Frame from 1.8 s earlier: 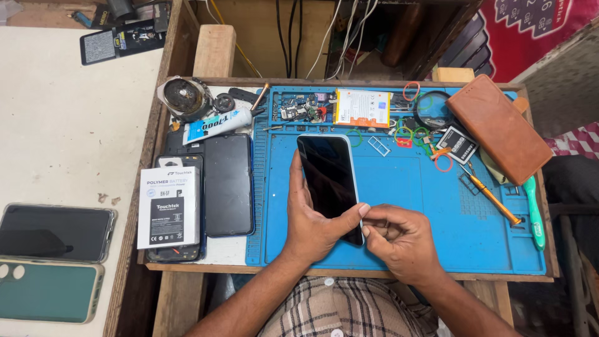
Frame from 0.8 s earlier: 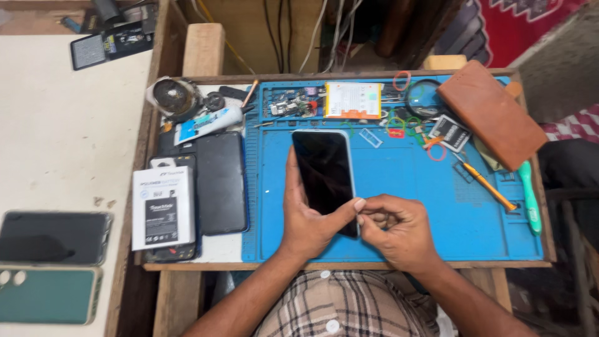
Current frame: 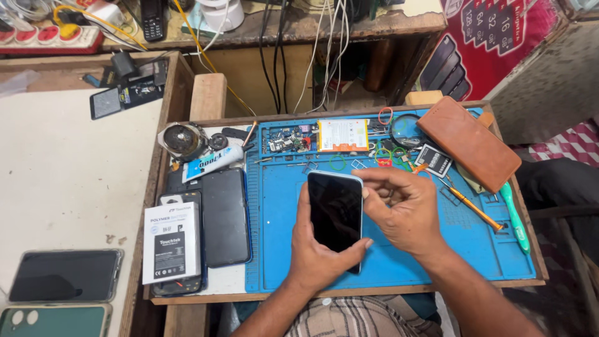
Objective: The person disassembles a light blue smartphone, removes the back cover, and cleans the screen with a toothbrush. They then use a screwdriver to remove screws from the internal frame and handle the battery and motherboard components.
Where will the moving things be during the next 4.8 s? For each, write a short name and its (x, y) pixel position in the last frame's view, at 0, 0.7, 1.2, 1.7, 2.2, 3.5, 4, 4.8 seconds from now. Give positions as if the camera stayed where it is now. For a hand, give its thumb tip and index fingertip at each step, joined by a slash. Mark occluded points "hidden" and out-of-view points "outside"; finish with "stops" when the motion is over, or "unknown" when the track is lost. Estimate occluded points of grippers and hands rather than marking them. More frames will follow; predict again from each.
smartphone body with black screen: (335, 217) (377, 242) (387, 251) (373, 244) (336, 215) (339, 217) (349, 225) (354, 225)
left hand: (368, 242)/(313, 177) (373, 266)/(371, 209) (376, 277)/(391, 223) (365, 243)/(387, 225) (364, 226)/(327, 186) (368, 240)/(315, 180) (381, 263)/(324, 184) (389, 265)/(326, 185)
right hand: (363, 191)/(357, 174) (413, 246)/(398, 225) (415, 244)/(408, 231) (404, 268)/(400, 246) (373, 261)/(374, 235) (376, 256)/(372, 239) (372, 217)/(370, 189) (382, 202)/(375, 184)

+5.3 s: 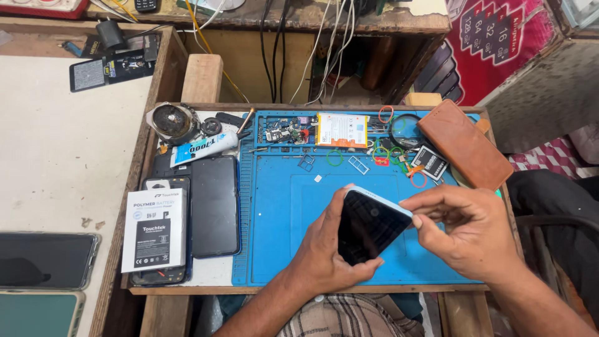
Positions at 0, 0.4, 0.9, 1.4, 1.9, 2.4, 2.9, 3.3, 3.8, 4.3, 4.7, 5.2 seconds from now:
smartphone body with black screen: (370, 226) (379, 234) (391, 240) (384, 243) (399, 247) (421, 269) (413, 268) (355, 226) (345, 225) (342, 232) (366, 217) (353, 238)
light blue phone back cover: hidden hidden hidden hidden hidden hidden hidden (355, 216) (346, 215) (346, 229) (368, 209) (357, 236)
left hand: (378, 264)/(345, 183) (379, 267)/(356, 189) (384, 269)/(378, 199) (386, 269)/(377, 207) (389, 274)/(383, 215) (400, 270)/(419, 240) (403, 275)/(410, 252) (326, 230)/(326, 193) (321, 241)/(315, 183) (342, 227)/(316, 184) (334, 247)/(295, 173) (320, 210)/(326, 181)
right hand: (416, 220)/(409, 206) (425, 235)/(404, 211) (435, 236)/(401, 211) (413, 232)/(394, 221) (416, 230)/(397, 223) (476, 267)/(445, 262) (468, 274)/(442, 268) (413, 248)/(402, 229) (382, 238)/(373, 224) (354, 257)/(351, 218) (380, 231)/(384, 212) (356, 251)/(363, 227)

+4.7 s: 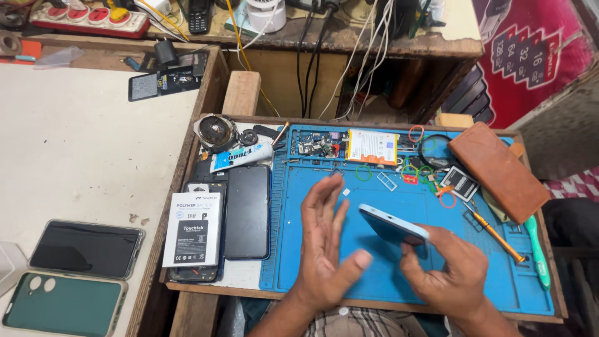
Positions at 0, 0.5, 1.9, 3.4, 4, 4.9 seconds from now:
smartphone body with black screen: (393, 230) (380, 250) (343, 225) (352, 215) (357, 220) (357, 255)
light blue phone back cover: (396, 223) (384, 248) (345, 220) (358, 205) (365, 206) (364, 252)
left hand: (363, 256)/(327, 183) (349, 220)/(353, 194) (369, 248)/(299, 181) (400, 255)/(331, 177) (400, 264)/(336, 181) (365, 298)/(345, 182)
right hand: (407, 245)/(412, 226) (383, 263)/(392, 239) (392, 260)/(382, 236) (368, 216)/(362, 191) (371, 211)/(368, 195) (377, 330)/(365, 234)

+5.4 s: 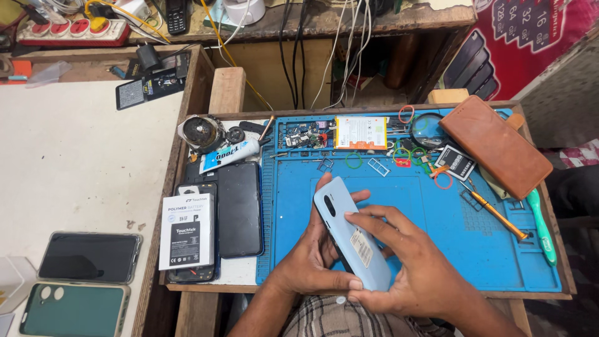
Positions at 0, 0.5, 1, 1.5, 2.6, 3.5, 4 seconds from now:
smartphone body with black screen: (347, 239) (351, 243) (346, 238) (341, 240) (349, 234) (321, 204) (326, 202)
light blue phone back cover: (353, 236) (360, 239) (351, 235) (346, 236) (353, 221) (327, 195) (342, 197)
left hand: (356, 283)/(326, 174) (360, 281)/(332, 177) (351, 265)/(325, 178) (339, 269)/(321, 180) (362, 246)/(322, 171) (336, 215)/(287, 158) (355, 233)/(301, 164)
right hand: (356, 301)/(349, 220) (365, 289)/(350, 219) (361, 278)/(347, 214) (351, 278)/(339, 218) (364, 260)/(347, 204) (390, 218)/(379, 203) (379, 253)/(385, 246)

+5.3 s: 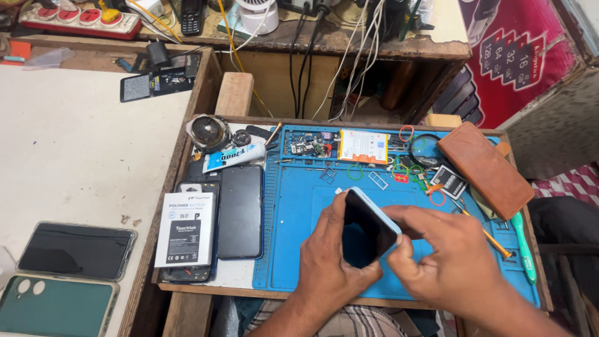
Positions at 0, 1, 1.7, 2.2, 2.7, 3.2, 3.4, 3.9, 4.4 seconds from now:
smartphone body with black screen: (367, 230) (375, 235) (342, 242) (346, 262) (345, 283) (341, 286) stops
light blue phone back cover: (377, 214) (387, 219) (349, 237) (351, 260) (352, 279) (348, 282) (349, 281) (352, 275) (359, 271)
left hand: (378, 254)/(344, 186) (380, 268)/(357, 197) (365, 266)/(316, 178) (354, 300)/(316, 210) (357, 327)/(316, 226) (353, 324)/(318, 223) (353, 320)/(318, 223) (355, 315)/(326, 222) (345, 301)/(316, 214)
right hand: (398, 240)/(387, 213) (404, 236)/(385, 218) (354, 276)/(353, 202) (347, 297)/(349, 249) (349, 316)/(347, 263) (345, 306)/(346, 262) (344, 304)/(343, 258) (348, 300)/(351, 254) (353, 289)/(350, 243)

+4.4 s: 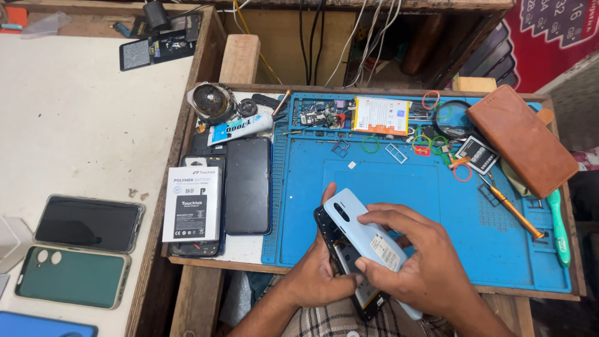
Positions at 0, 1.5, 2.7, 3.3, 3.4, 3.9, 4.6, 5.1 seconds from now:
smartphone body with black screen: (349, 261) (349, 257) (342, 249) (327, 247) (324, 247) (327, 237) (331, 222) (327, 218)
light blue phone back cover: (372, 248) (369, 250) (371, 244) (371, 236) (362, 237) (357, 228) (355, 224) (352, 222)
left hand: (356, 277)/(326, 187) (340, 242)/(335, 189) (350, 249)/(326, 185) (337, 231)/(298, 182) (326, 230)/(299, 184) (332, 225)/(329, 217) (342, 224)/(341, 206) (337, 224)/(339, 216)
right hand: (364, 267)/(362, 219) (361, 269)/(367, 226) (371, 253)/(372, 217) (369, 246)/(372, 207) (361, 248)/(364, 210) (354, 255)/(363, 216) (373, 230)/(365, 224) (368, 230)/(366, 228)

